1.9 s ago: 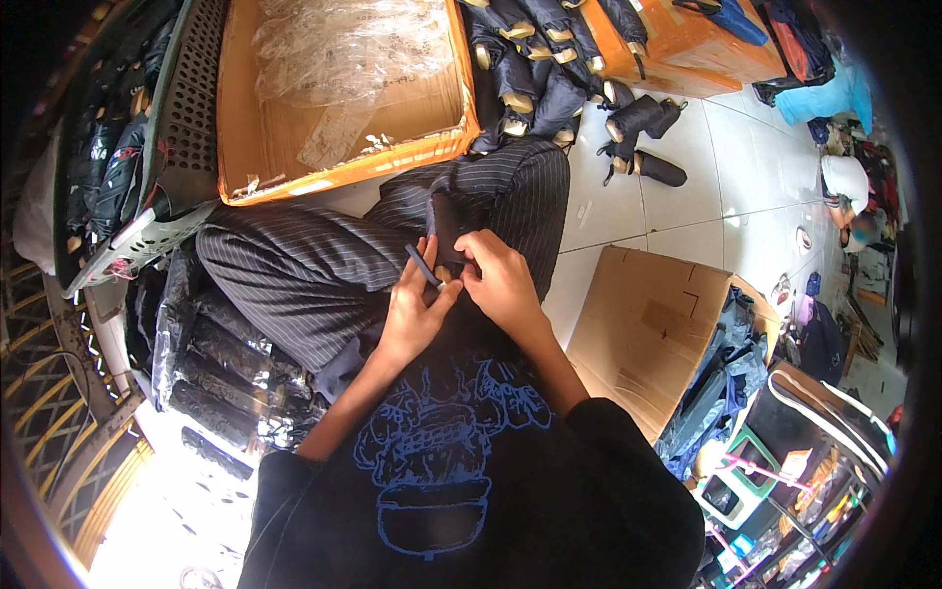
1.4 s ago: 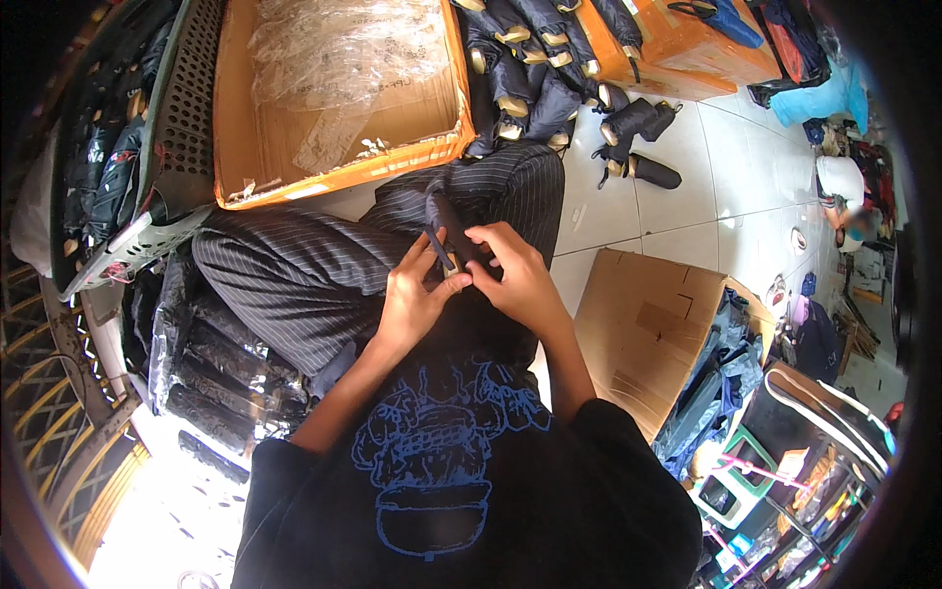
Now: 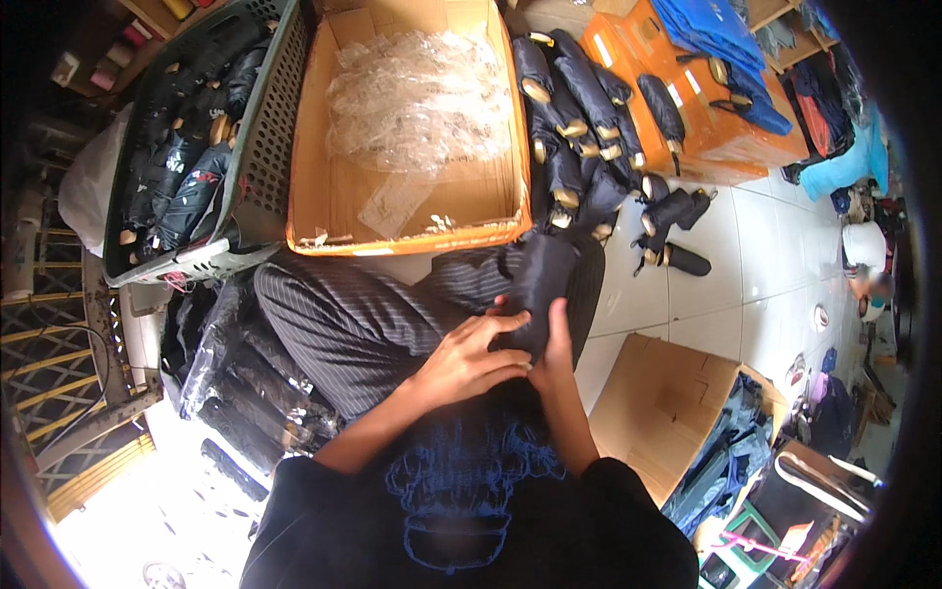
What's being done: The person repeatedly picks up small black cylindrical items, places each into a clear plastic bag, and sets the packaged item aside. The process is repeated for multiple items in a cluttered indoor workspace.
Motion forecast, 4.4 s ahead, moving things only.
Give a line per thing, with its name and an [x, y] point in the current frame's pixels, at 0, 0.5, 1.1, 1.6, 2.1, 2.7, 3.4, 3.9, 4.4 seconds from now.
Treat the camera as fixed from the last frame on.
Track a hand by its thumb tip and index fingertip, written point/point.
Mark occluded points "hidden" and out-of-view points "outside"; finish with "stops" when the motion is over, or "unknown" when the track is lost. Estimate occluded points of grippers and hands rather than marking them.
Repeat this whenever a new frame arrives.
black folded umbrella with gold handle: [536, 297] [560, 302] [566, 299] [542, 272] [596, 300] [550, 314] [536, 345] [517, 327] [518, 318]
clear plastic sleeve: hidden hidden [436, 140] [422, 212] [423, 233] [448, 252] [445, 287] [451, 286] [458, 284]
left hand: [518, 374]/[525, 353] [490, 171]/[487, 142] [438, 119]/[449, 116] [386, 194]/[407, 191] [359, 208]/[370, 192] [440, 323]/[470, 305] [426, 237]/[428, 238] [438, 303]/[436, 297] [457, 329]/[459, 313]
right hand: [557, 298]/[513, 295] [575, 302]/[539, 308] [583, 301]/[540, 290] [561, 291]/[513, 246] [612, 315]/[559, 251] [574, 326]/[513, 276] [556, 366]/[495, 318] [528, 336]/[490, 303] [524, 324]/[497, 305]

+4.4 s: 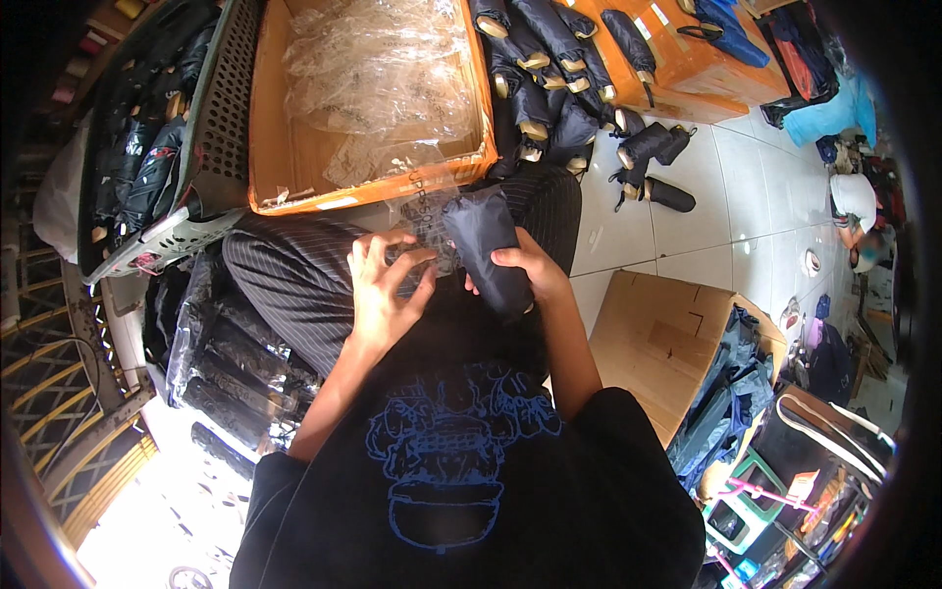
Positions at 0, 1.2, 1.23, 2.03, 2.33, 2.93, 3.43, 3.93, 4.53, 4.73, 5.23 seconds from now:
black folded umbrella with gold handle: [490, 253] [498, 291] [498, 291] [486, 289] [481, 290] [474, 272] [443, 237] [450, 202] [300, 277] [190, 373] [221, 437]
clear plastic sleeve: [424, 224] [431, 194] [426, 194] [387, 203] [395, 168] [401, 156] [402, 176] [446, 197] [302, 281] [194, 374] [223, 438]
left hand: [428, 271]/[427, 252] [453, 242]/[442, 234] [454, 244]/[444, 236] [439, 239]/[453, 225] [453, 235]/[462, 219] [447, 237]/[454, 229] [431, 197]/[443, 181] [480, 273]/[469, 234] [331, 323]/[295, 285] [221, 403]/[187, 396] [234, 446]/[203, 450]
right hand: [496, 258]/[468, 243] [491, 286]/[490, 230] [491, 285]/[491, 227] [476, 291]/[479, 233] [474, 295]/[471, 238] [476, 312]/[480, 271] [460, 317]/[461, 251] [465, 290]/[480, 264] [419, 297]/[421, 291] [411, 283]/[410, 279] [409, 279]/[409, 274]

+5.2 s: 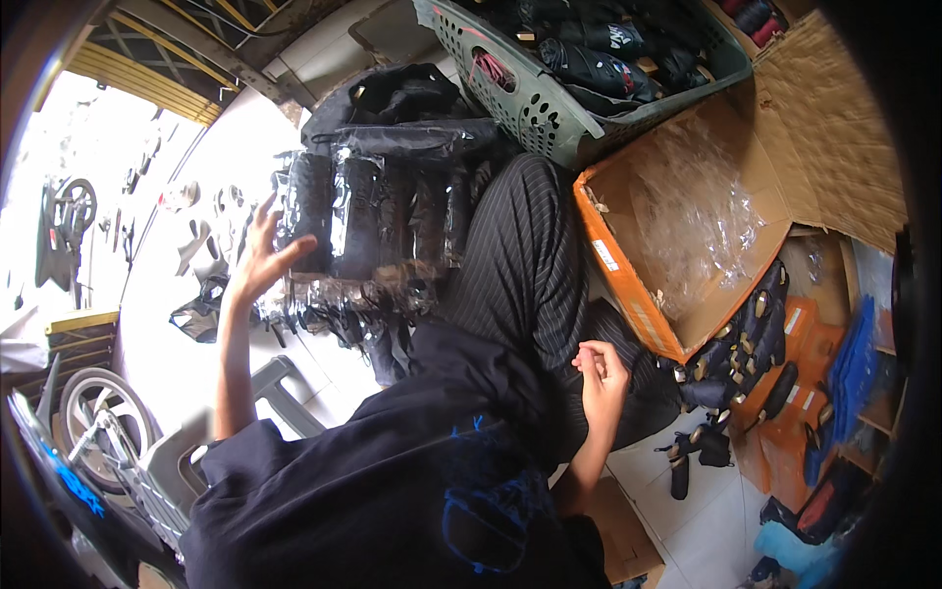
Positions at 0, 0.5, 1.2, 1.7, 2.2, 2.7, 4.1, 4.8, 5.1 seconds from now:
black folded umbrella with gold handle: [711, 440] [711, 440] [705, 436] [698, 422] [697, 432] [700, 425] [706, 384] [698, 372] [692, 378]
left hand: [310, 237]/[273, 195] [306, 158]/[275, 132] [392, 136]/[375, 103] [582, 286]/[572, 263] [608, 355]/[611, 355] [662, 421]/[678, 425] [651, 393]/[664, 381] [641, 378]/[650, 368] [647, 388]/[657, 380]
right hand: [582, 350]/[583, 348] [637, 376]/[635, 377] [700, 428]/[689, 440] [690, 419]/[684, 421] [696, 432]/[694, 423] [676, 428]/[692, 420] [652, 396]/[695, 392] [648, 384]/[691, 385] [660, 390]/[682, 384]

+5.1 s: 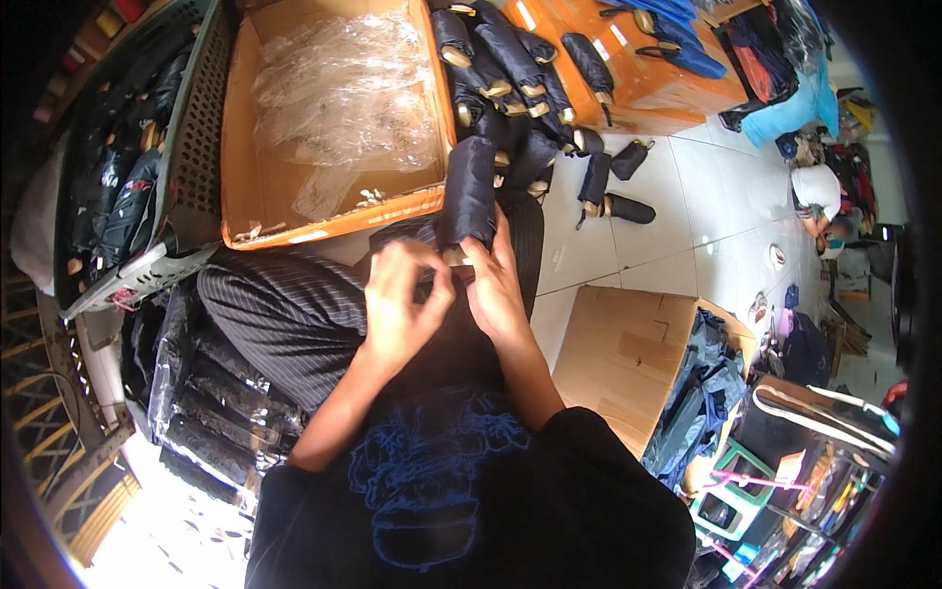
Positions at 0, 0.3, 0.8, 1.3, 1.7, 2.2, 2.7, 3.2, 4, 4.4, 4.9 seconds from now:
black folded umbrella with gold handle: [468, 199] [423, 220] [390, 239] [395, 227] [379, 218] [378, 219] [389, 217] [380, 218] [369, 206] [373, 200] [379, 206]
left hand: [438, 269]/[430, 258] [366, 200]/[413, 204] [377, 204]/[378, 215] [384, 193]/[375, 207] [382, 198]/[358, 202] [399, 203]/[371, 206] [380, 190]/[377, 199] [372, 197]/[370, 201] [374, 186]/[349, 197] [356, 186]/[354, 187] [400, 213]/[410, 203]
right hand: [463, 242]/[482, 203] [474, 247]/[432, 233] [448, 283]/[438, 269] [441, 269]/[438, 260] [435, 264]/[428, 252] [434, 264]/[433, 253] [444, 263]/[443, 248] [437, 262]/[433, 242] [436, 259]/[421, 239] [438, 274]/[439, 263] [422, 292]/[427, 253]

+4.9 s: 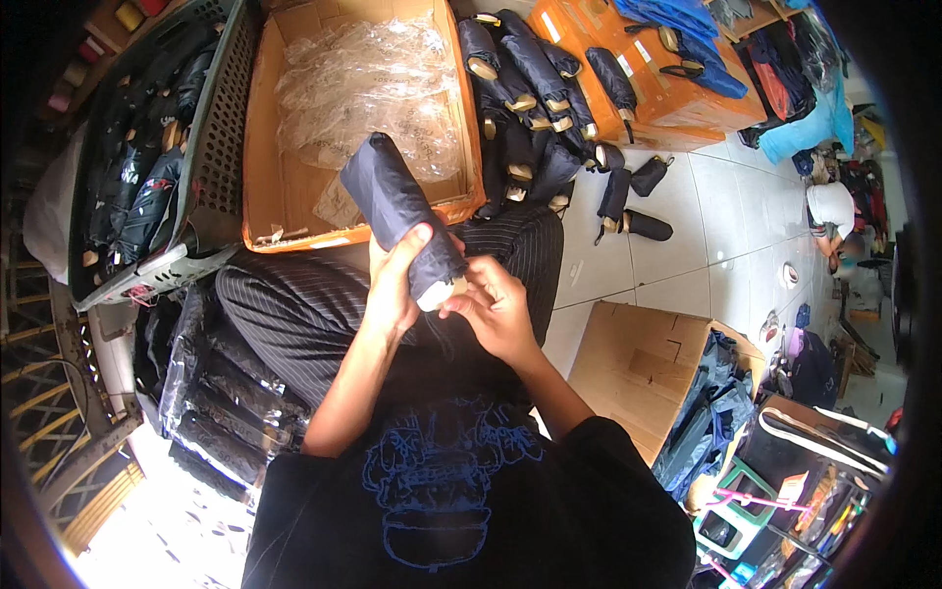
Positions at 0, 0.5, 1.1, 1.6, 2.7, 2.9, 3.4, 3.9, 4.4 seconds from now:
black folded umbrella with gold handle: [403, 218] [529, 260] [532, 271] [529, 204] [497, 275] [489, 286] [498, 272] [488, 298] [484, 323]
clear plastic sleeve: hidden hidden [410, 147] [419, 190] [414, 225] [407, 225] [418, 223] [399, 226] [406, 231]
left hand: [425, 227]/[433, 216] [443, 188]/[439, 171] [415, 137]/[420, 133] [433, 140]/[436, 131] [400, 165]/[399, 172] [387, 147]/[386, 154] [433, 292]/[424, 260] [431, 279]/[426, 272] [421, 269]/[419, 268]
right hand: [443, 305]/[449, 267] [549, 269]/[499, 254] [533, 283]/[509, 258] [546, 220]/[490, 177] [508, 284]/[465, 269] [501, 295]/[458, 269] [511, 259]/[469, 243] [500, 293]/[466, 293] [490, 323]/[461, 294]

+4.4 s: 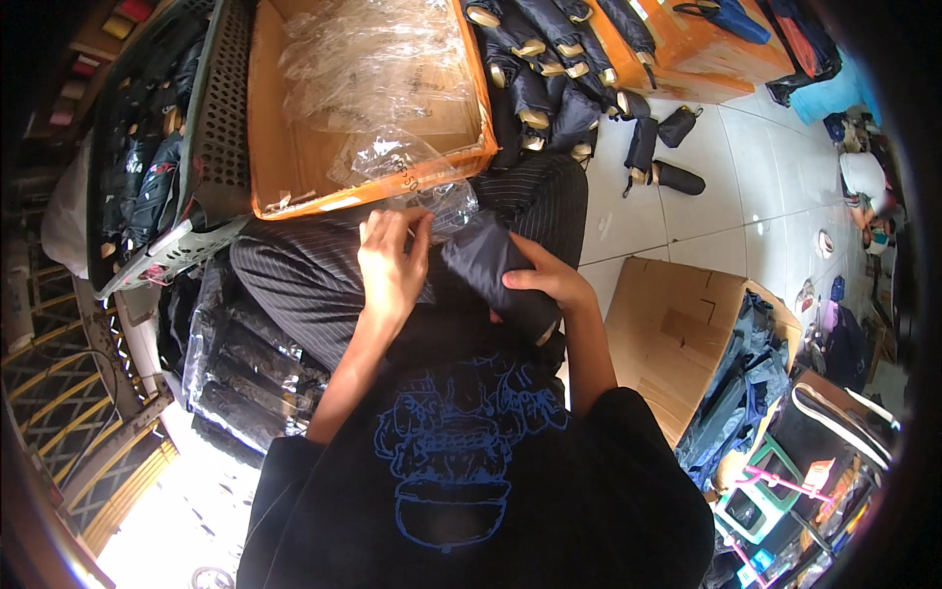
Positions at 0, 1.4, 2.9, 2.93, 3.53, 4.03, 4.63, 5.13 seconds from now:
black folded umbrella with gold handle: [500, 277] [430, 262] [241, 438] [235, 451] [301, 483] stops
clear plastic sleeve: [412, 184] [328, 171] [242, 441] [235, 455] [297, 483] stops
left hand: [430, 222]/[428, 221] [409, 205]/[408, 190] [269, 441]/[255, 423] [258, 452]/[246, 435] [301, 486]/[307, 477] [265, 498]/[265, 504] [402, 430]/[372, 421] [411, 421]/[384, 421]
right hand: [504, 277]/[476, 247] [445, 293]/[450, 250] [289, 432]/[271, 407] [292, 448]/[266, 420] [380, 357]/[360, 333] [407, 282]/[389, 272] [422, 225]/[408, 219] [404, 241]/[389, 238]

